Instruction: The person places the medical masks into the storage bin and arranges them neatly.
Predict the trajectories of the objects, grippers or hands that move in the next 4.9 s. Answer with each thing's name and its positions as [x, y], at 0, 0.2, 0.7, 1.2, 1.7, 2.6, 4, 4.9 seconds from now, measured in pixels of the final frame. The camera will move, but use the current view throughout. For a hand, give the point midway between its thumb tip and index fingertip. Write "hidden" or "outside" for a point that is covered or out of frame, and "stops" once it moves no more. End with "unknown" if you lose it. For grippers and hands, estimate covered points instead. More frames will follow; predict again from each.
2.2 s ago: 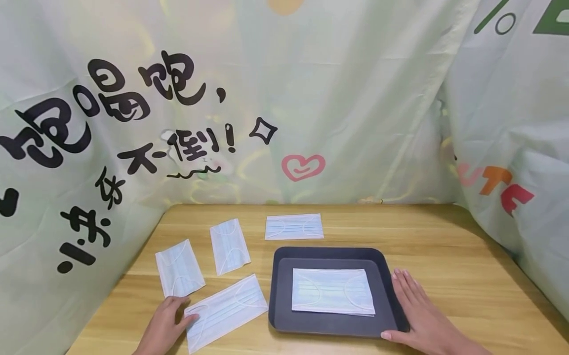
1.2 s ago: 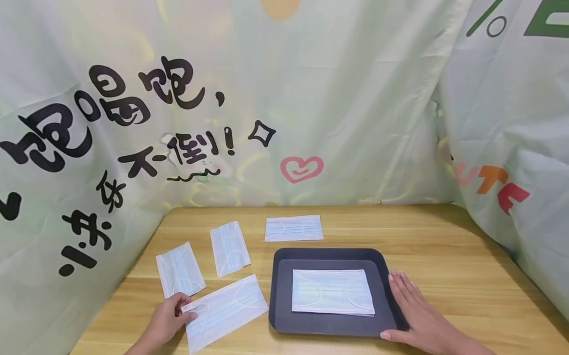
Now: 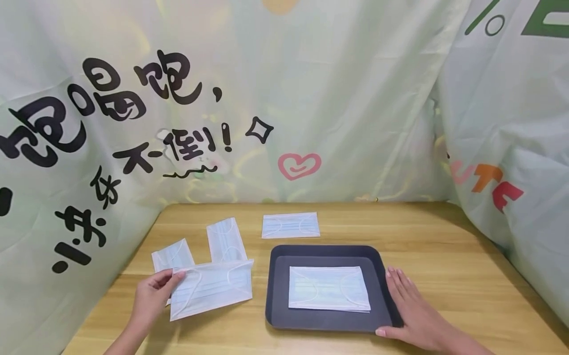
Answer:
light blue medical mask: [212, 288] [215, 282] [230, 271] [252, 271] [277, 275] [318, 277] [330, 285] [329, 289]
left hand: [188, 275] [190, 269] [199, 261] [223, 263] [251, 265] [292, 263] [301, 265] [289, 244]

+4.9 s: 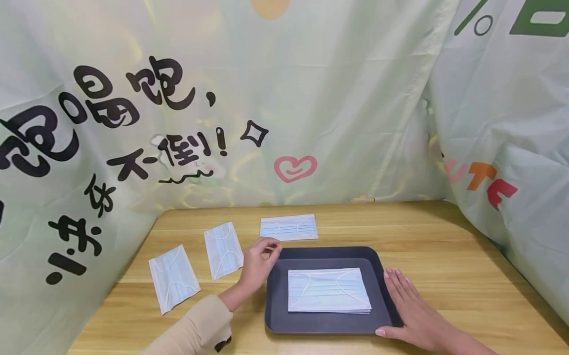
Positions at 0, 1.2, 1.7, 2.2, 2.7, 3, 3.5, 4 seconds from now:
left hand: [286, 247] [268, 227] [269, 227] [269, 235] [271, 232] [269, 229] [269, 228] [272, 221]

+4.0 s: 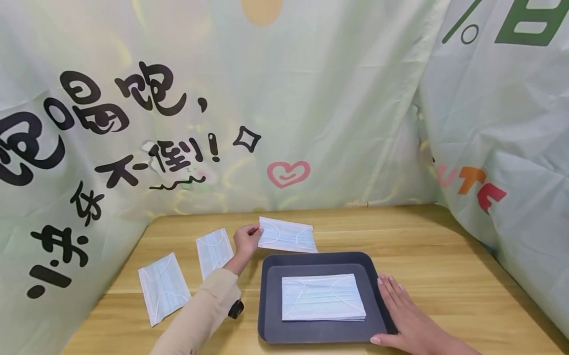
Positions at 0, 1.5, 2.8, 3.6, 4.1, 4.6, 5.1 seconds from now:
light blue medical mask: [287, 236] [302, 248] [323, 290] [322, 297] stops
left hand: [266, 227] [274, 243] [295, 278] [288, 290] [274, 282] [245, 283] [231, 297]

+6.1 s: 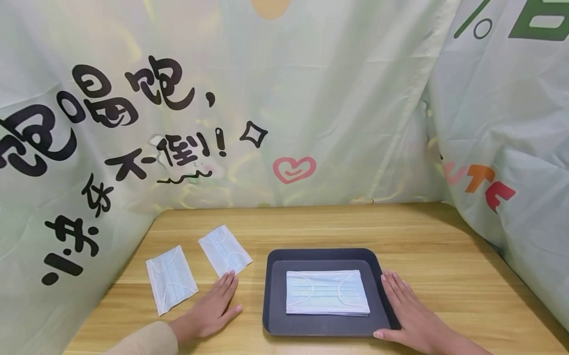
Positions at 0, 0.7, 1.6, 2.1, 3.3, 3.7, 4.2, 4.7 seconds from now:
light blue medical mask: [225, 252] [232, 255] [235, 256] [236, 256] [235, 255] [234, 253] [228, 251] [224, 249]
left hand: [242, 293] [258, 291] [214, 233] [214, 241] [214, 249] [209, 248] [202, 243] [200, 238]

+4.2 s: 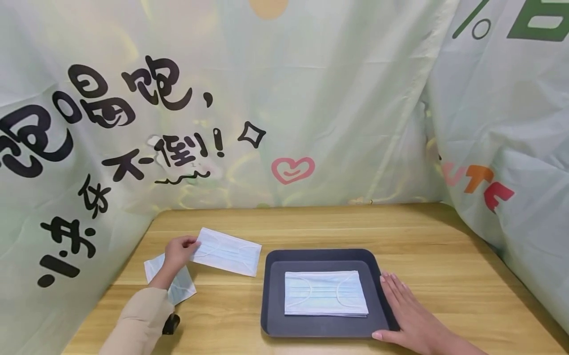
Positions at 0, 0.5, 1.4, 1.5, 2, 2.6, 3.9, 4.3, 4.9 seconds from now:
light blue medical mask: [227, 251] [222, 250] [237, 240] [243, 240] [278, 254] [312, 271] [325, 288] stops
left hand: [200, 243] [197, 239] [210, 232] [216, 232] [251, 248] [284, 261] [295, 283] [290, 286] [267, 268]

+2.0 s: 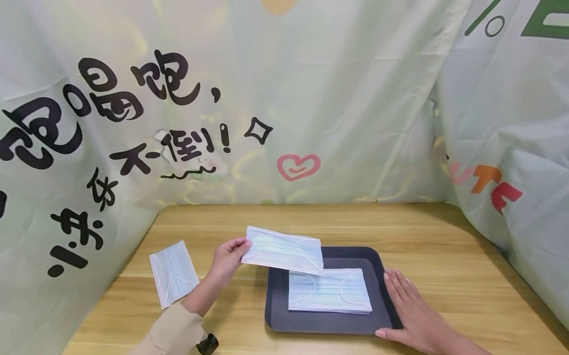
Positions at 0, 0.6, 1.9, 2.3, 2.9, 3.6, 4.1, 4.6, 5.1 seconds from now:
light blue medical mask: [283, 250] [316, 268] [329, 285] stops
light blue medical mask: [173, 273] [173, 273] [173, 273] [173, 273] [173, 273] [173, 273] [173, 273] [183, 277] [186, 277]
left hand: [256, 244] [289, 258] [299, 280] [295, 283] [272, 265] [213, 291] [184, 300] [176, 298] [183, 295]

